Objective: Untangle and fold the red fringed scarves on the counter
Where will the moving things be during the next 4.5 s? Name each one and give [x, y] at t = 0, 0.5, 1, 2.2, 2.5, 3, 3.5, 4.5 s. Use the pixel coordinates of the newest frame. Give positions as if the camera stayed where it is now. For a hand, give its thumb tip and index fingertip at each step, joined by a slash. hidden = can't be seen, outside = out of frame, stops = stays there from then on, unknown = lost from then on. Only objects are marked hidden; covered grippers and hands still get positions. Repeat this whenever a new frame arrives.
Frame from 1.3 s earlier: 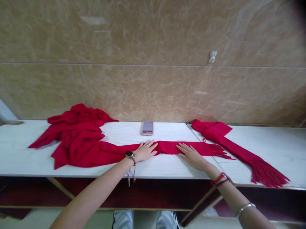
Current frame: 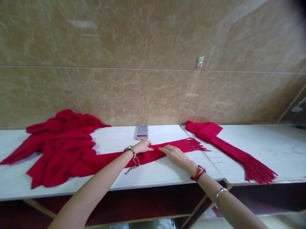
red fringed scarf: [152, 155] [152, 154] [160, 150] [132, 154] [132, 154] [151, 153] [140, 157] [139, 160]
left hand: [153, 150]/[151, 148] [154, 149]/[152, 147] [154, 163]/[158, 153] [157, 154]/[157, 153] [157, 154]/[157, 153] [144, 160]/[147, 155] [122, 147]/[121, 149] [111, 161]/[117, 152]
right hand: [166, 152]/[159, 150] [165, 153]/[163, 154] [178, 151]/[173, 151] [179, 148]/[173, 145] [178, 148]/[174, 147] [181, 148]/[178, 149] unknown

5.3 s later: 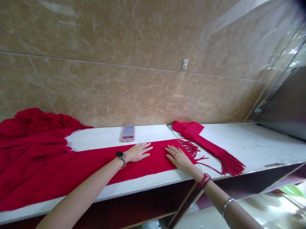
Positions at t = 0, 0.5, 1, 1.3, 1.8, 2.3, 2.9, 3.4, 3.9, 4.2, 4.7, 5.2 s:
red fringed scarf: [124, 169] [131, 168] [133, 167] [133, 169] [129, 170] [125, 173] [122, 173] [126, 173] [126, 169] [126, 169] [125, 170] [132, 162]
left hand: [148, 154]/[153, 147] [144, 155]/[148, 149] [144, 155]/[148, 149] [143, 155]/[147, 149] [148, 160]/[155, 153] [138, 162]/[147, 155] unknown
right hand: [167, 156]/[164, 149] [184, 150]/[182, 144] unknown

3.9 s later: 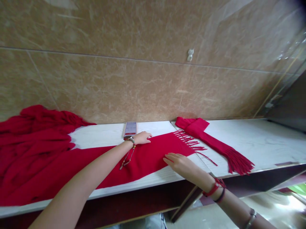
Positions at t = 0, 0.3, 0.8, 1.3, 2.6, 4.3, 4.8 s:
red fringed scarf: [128, 165] [128, 166] [127, 167] [134, 159] [134, 163] [122, 151] [121, 153]
left hand: [149, 142]/[152, 138] [148, 141]/[151, 136] [146, 137]/[148, 135] [162, 123]/[163, 122] [151, 141]/[152, 137] [169, 150]/[173, 143] [171, 150]/[172, 139]
right hand: [170, 163]/[164, 162] [163, 161]/[161, 162] [161, 162]/[159, 165] [181, 148]/[171, 139] [184, 150]/[172, 144] [192, 158]/[179, 152] [178, 146]/[175, 139]

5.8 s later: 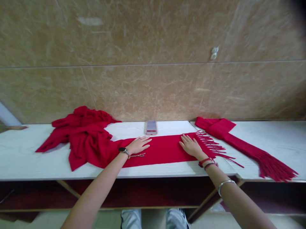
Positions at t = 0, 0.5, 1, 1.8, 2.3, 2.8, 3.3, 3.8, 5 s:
red fringed scarf: [148, 153] [149, 152] [148, 149] [167, 141] [155, 141] [153, 143] [149, 142] stops
left hand: [149, 146]/[152, 140] [144, 146]/[147, 140] [149, 138]/[149, 139] [190, 114]/[189, 115] [197, 131]/[196, 128] [182, 153]/[192, 148] [180, 147]/[188, 146] [180, 155]/[186, 152] [200, 160]/[193, 145]
right hand: [181, 143]/[181, 137] [171, 150]/[168, 142] [161, 159]/[157, 157] [216, 139]/[205, 129] [221, 153]/[211, 145] [219, 152]/[209, 147] [213, 153]/[206, 152] [221, 154]/[210, 149] [197, 144]/[192, 139]

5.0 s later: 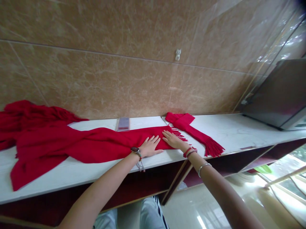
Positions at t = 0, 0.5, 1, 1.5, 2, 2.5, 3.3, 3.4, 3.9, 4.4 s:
red fringed scarf: [120, 143] [112, 137] [117, 151] [118, 144] [118, 144] [118, 143] [127, 136] [127, 136] [127, 140] [129, 137]
left hand: [164, 152]/[161, 139] [146, 140]/[148, 132] [127, 145]/[130, 138] [79, 142]/[81, 143] [72, 155]/[76, 147] [49, 162]/[60, 157] [118, 143]/[127, 142] [117, 144]/[127, 143] [119, 149]/[126, 148] [125, 146]/[128, 147]
right hand: [164, 138]/[161, 134] [158, 132]/[156, 129] [143, 134]/[142, 129] [145, 135]/[143, 130] [145, 135]/[143, 130] [145, 134]/[143, 130] [139, 146]/[135, 136] [140, 148]/[136, 136] [143, 146]/[139, 139] [147, 146]/[143, 141]

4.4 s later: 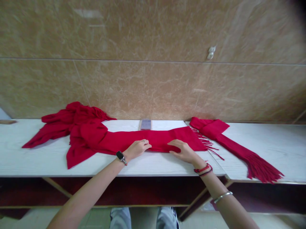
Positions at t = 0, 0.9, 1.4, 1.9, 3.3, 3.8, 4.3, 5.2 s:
red fringed scarf: [152, 138] [151, 138] [151, 138] [152, 139] [147, 141] [144, 139] [140, 140] [143, 139]
left hand: [147, 147]/[150, 148] [150, 149]/[151, 150] [148, 148]/[151, 149] [149, 151]/[151, 151] [159, 161]/[160, 155] [158, 156]/[162, 155] [160, 160]/[162, 156] [160, 161]/[163, 156]
right hand: [170, 151]/[166, 145] [174, 147]/[172, 148] [172, 146]/[170, 147] [166, 150]/[165, 150] [167, 152]/[164, 153] [167, 142]/[163, 144] unknown

